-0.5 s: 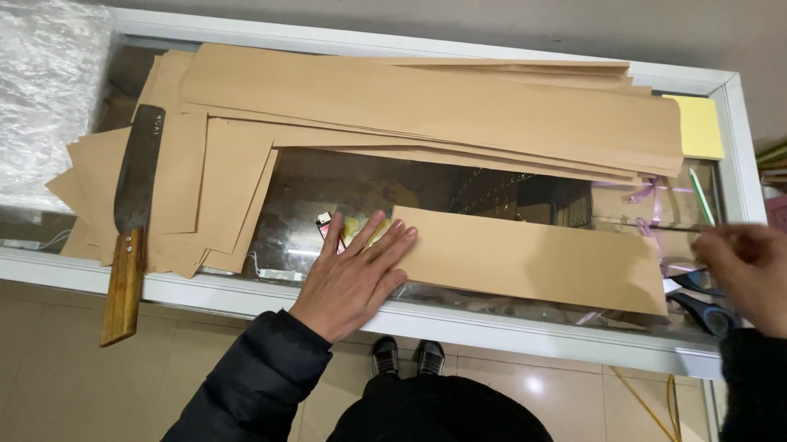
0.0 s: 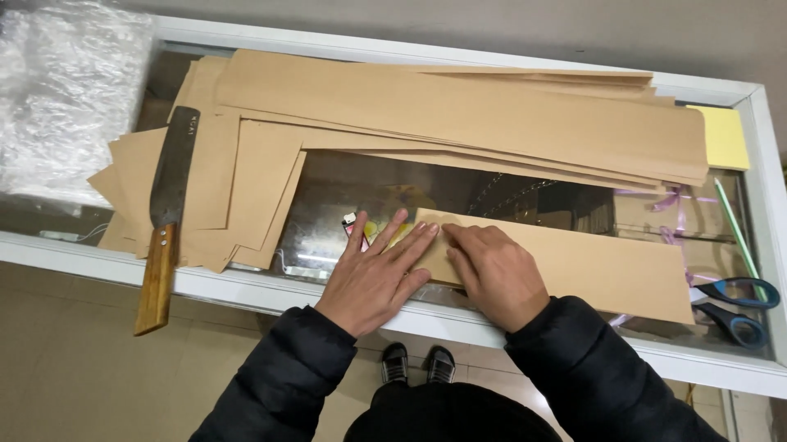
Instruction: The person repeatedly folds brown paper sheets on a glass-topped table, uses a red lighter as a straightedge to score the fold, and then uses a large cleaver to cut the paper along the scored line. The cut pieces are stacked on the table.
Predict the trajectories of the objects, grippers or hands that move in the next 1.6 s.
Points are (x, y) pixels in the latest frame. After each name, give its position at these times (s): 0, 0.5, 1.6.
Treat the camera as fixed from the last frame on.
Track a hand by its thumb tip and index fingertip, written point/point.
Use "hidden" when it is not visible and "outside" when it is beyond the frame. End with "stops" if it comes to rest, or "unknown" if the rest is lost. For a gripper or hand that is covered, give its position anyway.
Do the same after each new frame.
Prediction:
red lighter: (354, 231) (371, 227) (412, 179)
left hand: (431, 278)/(437, 232) (378, 241)/(354, 203) (415, 194)/(418, 180)
right hand: (450, 252)/(448, 233) (437, 255)/(438, 233) (434, 261)/(430, 248)

